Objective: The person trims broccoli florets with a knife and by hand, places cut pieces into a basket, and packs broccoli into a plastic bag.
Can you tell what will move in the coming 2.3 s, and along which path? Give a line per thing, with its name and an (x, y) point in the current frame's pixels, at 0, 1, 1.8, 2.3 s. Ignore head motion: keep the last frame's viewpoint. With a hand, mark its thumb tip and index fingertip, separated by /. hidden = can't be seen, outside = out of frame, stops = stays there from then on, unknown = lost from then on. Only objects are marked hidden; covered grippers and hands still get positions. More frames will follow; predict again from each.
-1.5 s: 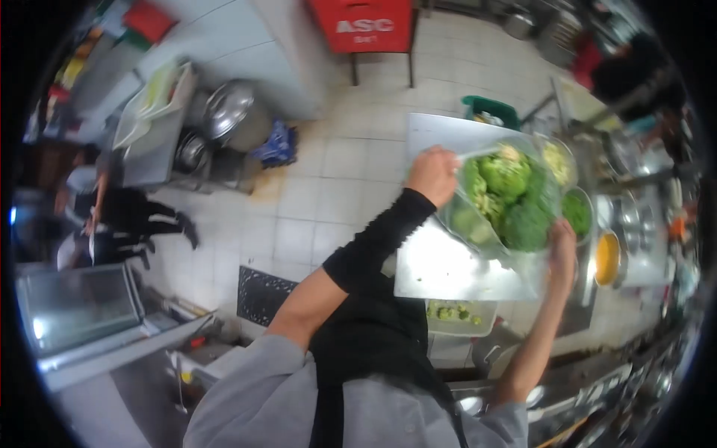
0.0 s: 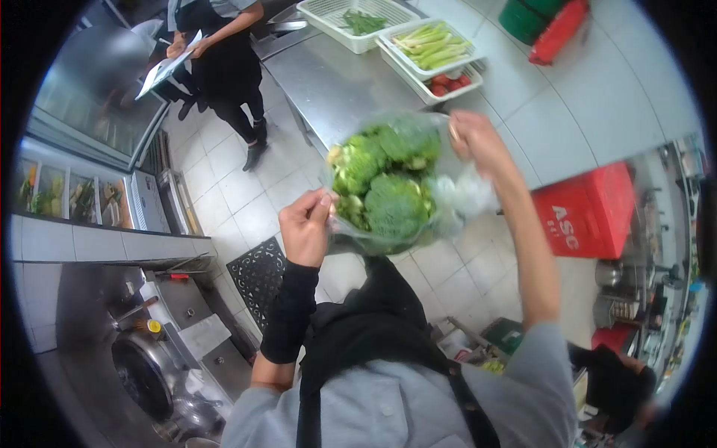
clear plastic bag of broccoli: (388, 185) (346, 80) (353, 90) (353, 90)
left hand: (326, 197)/(335, 197) (370, 68)/(375, 74) (340, 220)/(346, 219) (432, 410)/(439, 402)
right hand: (451, 126)/(456, 136) (351, 25)/(349, 28) (398, 401)/(397, 400) (354, 437)/(359, 432)

